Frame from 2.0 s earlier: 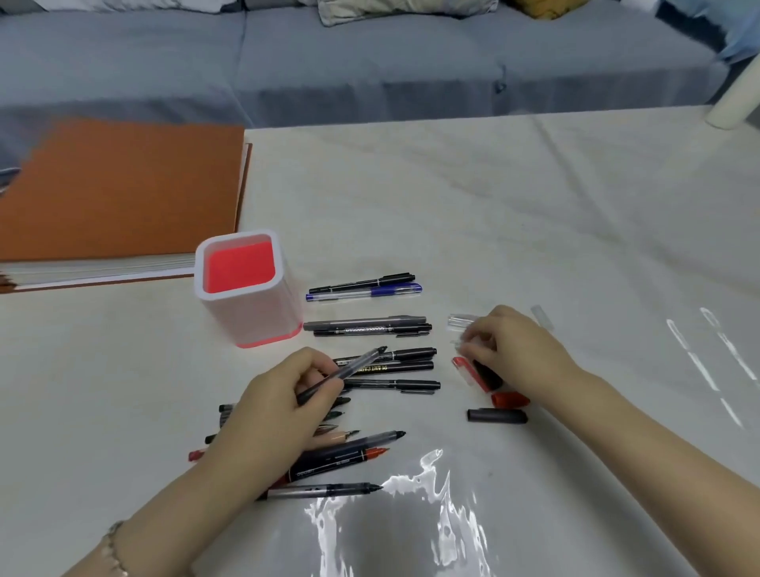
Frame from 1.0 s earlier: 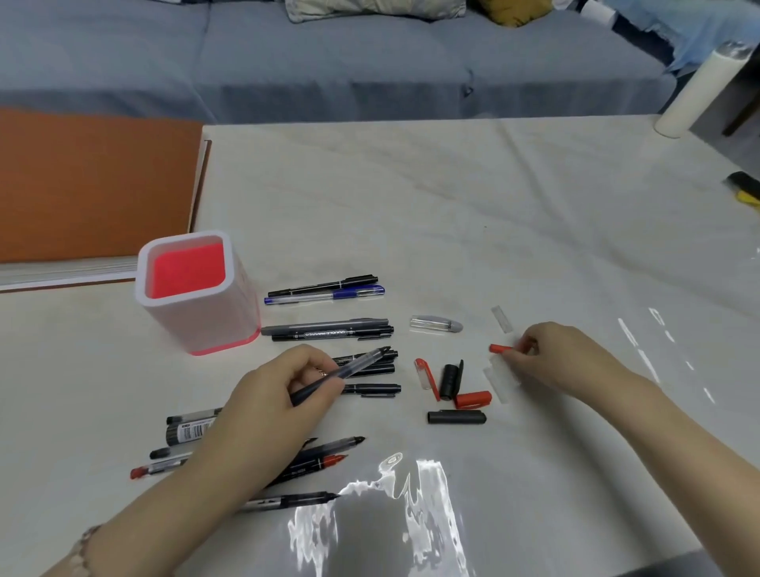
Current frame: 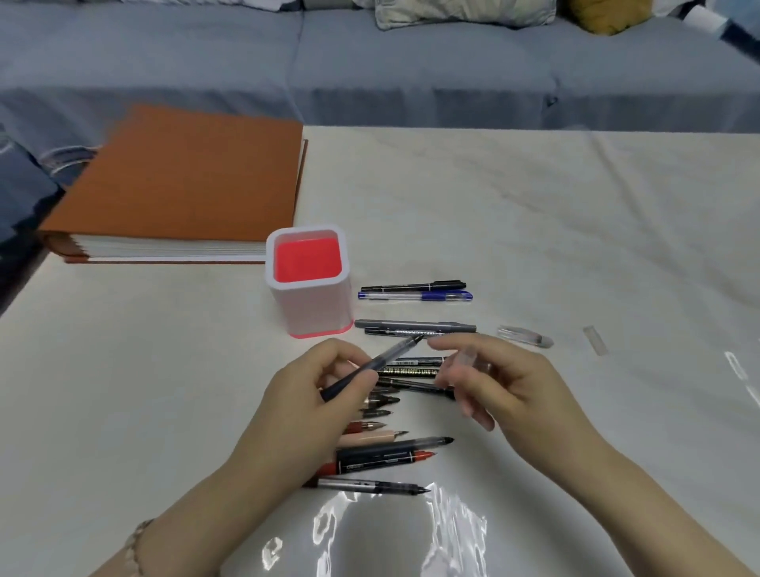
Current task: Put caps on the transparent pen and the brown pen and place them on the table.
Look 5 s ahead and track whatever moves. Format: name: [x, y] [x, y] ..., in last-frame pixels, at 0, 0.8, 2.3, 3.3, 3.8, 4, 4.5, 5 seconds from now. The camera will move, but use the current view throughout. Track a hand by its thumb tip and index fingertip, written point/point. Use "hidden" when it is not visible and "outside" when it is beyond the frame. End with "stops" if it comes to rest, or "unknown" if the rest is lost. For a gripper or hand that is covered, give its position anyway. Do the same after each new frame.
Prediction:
dark translucent pen: [372, 366] [372, 381] [409, 353] stops
slim transparent gel pen: hidden hidden [352, 391] [400, 393] [406, 395] [405, 388] [400, 402] [414, 368]
clear pen cap: hidden hidden hidden [478, 361] [461, 378] [455, 375] [449, 395] [553, 369]
left hand: [376, 372]/[381, 367] [370, 383]/[378, 382] [341, 378]/[343, 373] [395, 393]/[420, 398] [410, 395]/[429, 396] [410, 382]/[415, 379] [398, 404]/[406, 393] [412, 359]/[423, 381]
right hand: [435, 365]/[423, 350] [448, 342]/[437, 348] [497, 379]/[487, 365] [487, 347]/[467, 352] [471, 360]/[452, 368] [469, 366]/[450, 369] [457, 382]/[442, 390] [555, 356]/[546, 363]

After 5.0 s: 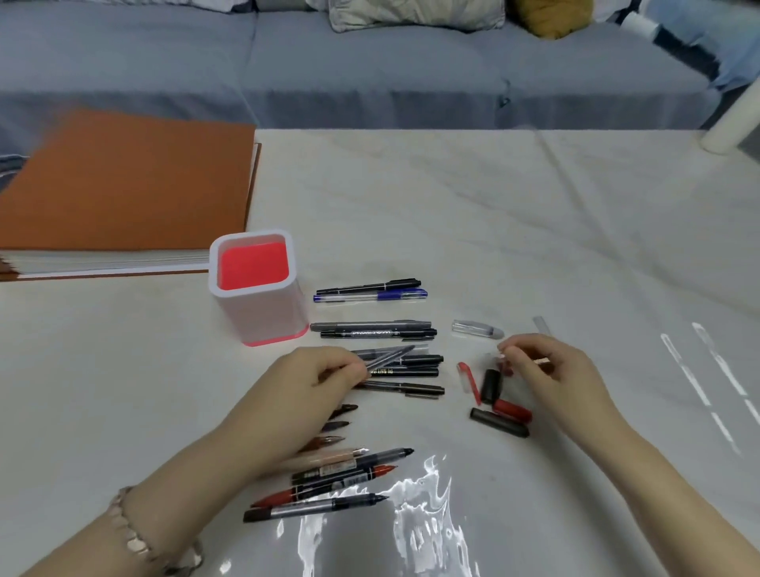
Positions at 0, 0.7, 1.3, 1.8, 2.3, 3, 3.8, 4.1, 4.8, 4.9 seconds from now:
slim transparent gel pen: [366, 368] [386, 373] [364, 376] [358, 378] [356, 385] [366, 346] stops
clear pen cap: [502, 359] [519, 394] stops
clear pen cap: [543, 326] [519, 318] [435, 356] [406, 365] [413, 353] [418, 344] stops
thick black marker: [298, 419] [298, 419] [298, 419] [298, 419] [298, 419] [306, 375] [344, 382] [349, 387] [358, 401] [361, 395]
wide black marker cap: [490, 387] [490, 387] [490, 387] [490, 387] [490, 387] [490, 387] [509, 349] [449, 352] [419, 377] [420, 374]
left hand: [363, 359]/[375, 380] [383, 366]/[402, 368] [356, 380]/[378, 377] [350, 381]/[370, 367] [330, 385]/[343, 352] [306, 374]/[308, 362] [348, 384]/[358, 372] [353, 394]/[361, 380] [388, 424]/[384, 390] [408, 420]/[389, 390]
right hand: [504, 346]/[495, 354] [521, 319]/[514, 330] [438, 344]/[426, 354] [422, 360]/[389, 366] [387, 379]/[379, 386] [478, 365]/[471, 356] [498, 350]/[480, 323] [450, 352]/[440, 336] [420, 362]/[403, 376] [428, 358]/[412, 373]

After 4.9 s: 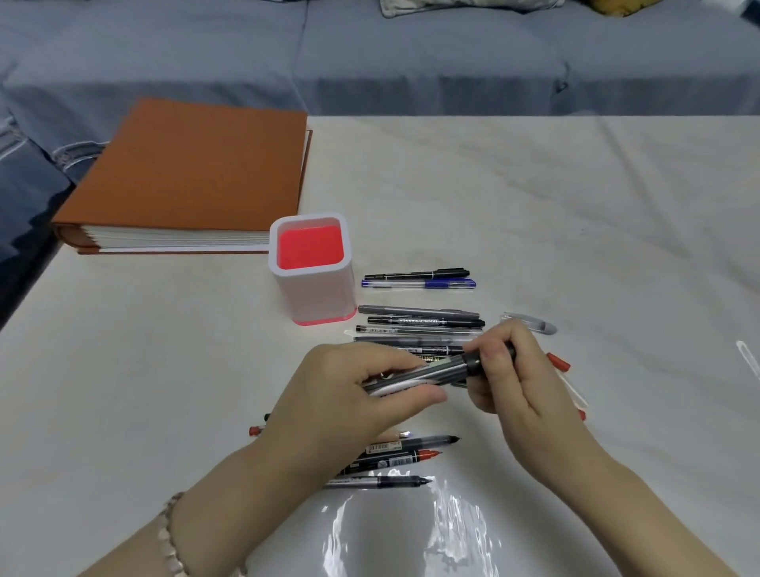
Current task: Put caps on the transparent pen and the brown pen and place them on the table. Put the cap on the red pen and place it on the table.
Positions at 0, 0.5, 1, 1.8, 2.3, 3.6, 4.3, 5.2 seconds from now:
thick black marker: [430, 374] [419, 374] [410, 321] stops
wide black marker cap: [484, 359] [463, 374] [456, 323] [456, 331] stops
peach-brown pen: [386, 437] [386, 437] [386, 437] [363, 371] [386, 382] [435, 384] [472, 320] [417, 335]
clear cap with grey tip: [530, 322] [530, 322] [530, 322] [518, 320] [486, 356] [482, 380] [522, 331] [461, 337]
black and silver rollerball pen: [366, 482] [366, 482] [366, 482] [366, 482] [366, 482] [366, 482] [361, 451] [391, 368]
red and black twin-tip marker: [382, 459] [382, 459] [382, 459] [382, 459] [382, 459] [382, 459] [371, 443] [288, 397]
black and grey uncapped pen: [401, 444] [401, 444] [401, 444] [401, 444] [401, 444] [401, 444] [394, 430] [414, 401]
left hand: [466, 406]/[446, 374] [418, 377]/[411, 348] [361, 421]/[364, 421] [366, 366]/[372, 370] [404, 383]/[404, 379] [451, 386]/[436, 384] [380, 466]/[374, 441] [397, 361]/[394, 368]
right hand: [488, 345]/[469, 360] [438, 367]/[425, 365] [452, 321]/[444, 307] [522, 315]/[522, 308] [490, 335]/[477, 347] [461, 371]/[441, 382] [503, 328]/[490, 311] [534, 419]/[543, 405]

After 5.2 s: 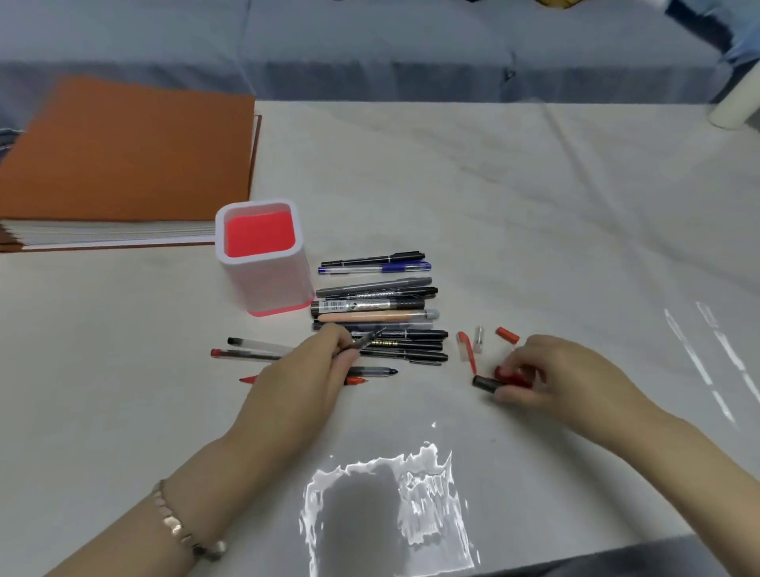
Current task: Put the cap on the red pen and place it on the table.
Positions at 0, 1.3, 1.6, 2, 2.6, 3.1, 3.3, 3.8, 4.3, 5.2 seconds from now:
black and silver rollerball pen: [348, 349] [358, 367] [363, 372] [377, 370] [384, 335] [385, 291] stops
long black pen cap: [495, 387] [447, 333] [448, 338] [415, 363] [422, 331] [421, 300] stops
red and black twin-tip marker: [349, 381] [349, 381] [349, 381] [349, 381] [349, 381] [314, 397] [336, 378] [344, 353] [357, 360] [377, 375]
small red marker cap: [507, 335] [507, 335] [507, 335] [507, 335] [507, 335] [507, 335] [507, 335] [506, 328] [446, 316] [417, 354]
left hand: [355, 342]/[352, 350] [368, 370]/[371, 362] [377, 374]/[381, 361] [390, 371]/[390, 375] [321, 371]/[326, 343] [315, 408]/[307, 411] [337, 374]/[342, 376] [349, 354]/[367, 351] [364, 361]/[388, 346] [379, 380]/[407, 379]
right hand: [487, 388]/[496, 375] [453, 311]/[437, 330] [457, 322]/[437, 335] [428, 354]/[402, 365] [416, 324]/[408, 318] [449, 331]/[441, 321] [520, 333]/[510, 324] [504, 327]/[502, 324] [452, 308]/[449, 297] [422, 355]/[411, 350]

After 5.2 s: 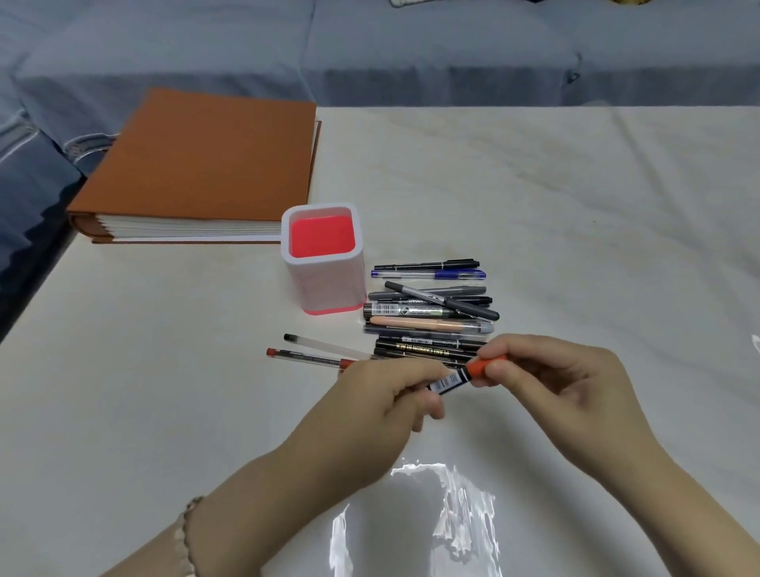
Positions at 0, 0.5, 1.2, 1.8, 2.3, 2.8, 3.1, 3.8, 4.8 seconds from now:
red and black twin-tip marker: [437, 385] [446, 372] [405, 350] [409, 353] [412, 364] [427, 381] [444, 378] [422, 291] [425, 300]
small red marker cap: [481, 368] [476, 369] [423, 300] [387, 341] [350, 383] [364, 337] [370, 317] [380, 284] [378, 285]
large red marker cap: hidden hidden hidden [570, 383] [525, 341] [495, 375] [507, 377] [465, 300] [464, 312]
frosted transparent pen: [336, 349] [336, 349] [336, 349] [336, 349] [336, 349] [336, 349] [336, 349] [336, 349] [379, 326]
left hand: [436, 390]/[465, 392] [450, 364]/[448, 362] [412, 320]/[422, 333] [382, 372]/[404, 356] [404, 370]/[428, 365] [434, 397]/[441, 367] [449, 386]/[433, 387] [330, 356]/[341, 358] [357, 330]/[362, 338]
right hand: [483, 369]/[474, 363] [468, 373]/[451, 374] [532, 366]/[524, 362] [554, 382]/[552, 386] [510, 343]/[495, 332] [486, 382]/[463, 366] [482, 380]/[462, 364] [453, 289]/[450, 279] [523, 338]/[528, 322]

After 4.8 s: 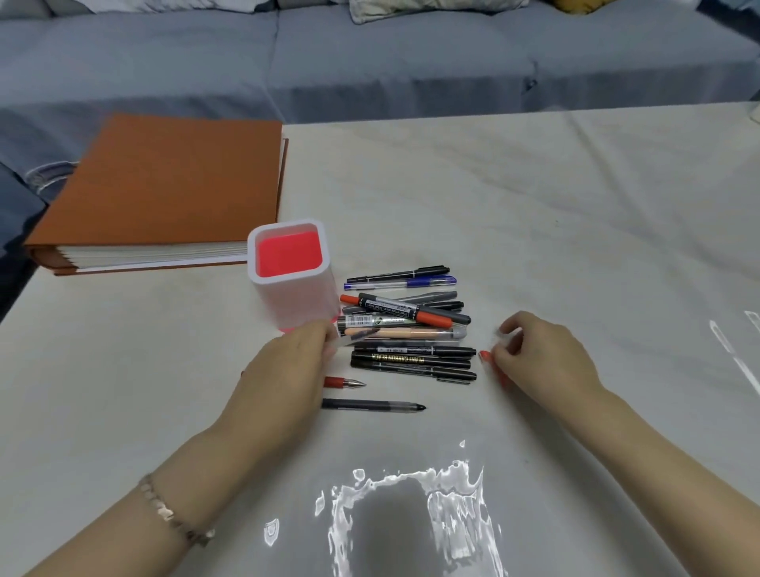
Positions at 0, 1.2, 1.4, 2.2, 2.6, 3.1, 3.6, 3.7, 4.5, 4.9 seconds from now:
frosted transparent pen: [338, 343] [377, 383] [385, 386] [377, 349] [361, 347] stops
small clear cap with clip: hidden [447, 359] [436, 374] [422, 348] [414, 351] stops
red gel pen: [331, 382] [331, 382] [331, 382] [331, 382] [310, 381] [359, 360] [380, 388] [381, 390] [369, 382] [351, 386]
clear cap with red clip: [488, 360] [488, 360] [488, 360] [488, 360] [488, 360] [444, 331] [445, 356] [444, 360] [420, 379] [387, 386]
left hand: [329, 346]/[334, 352] [396, 383]/[400, 365] [390, 385]/[397, 377] [369, 349]/[385, 345] [298, 384]/[303, 386] [344, 368]/[362, 378] [372, 399]/[386, 392] [378, 403]/[389, 393] [371, 386]/[371, 386] [354, 396]/[354, 386]
right hand: [495, 339]/[500, 324] [444, 352]/[438, 345] [434, 372]/[428, 368] [490, 351]/[489, 354] [488, 355]/[489, 350] [460, 332]/[454, 331] [455, 345]/[447, 351] [452, 348]/[446, 355] [502, 393]/[482, 377] [546, 378]/[538, 370]

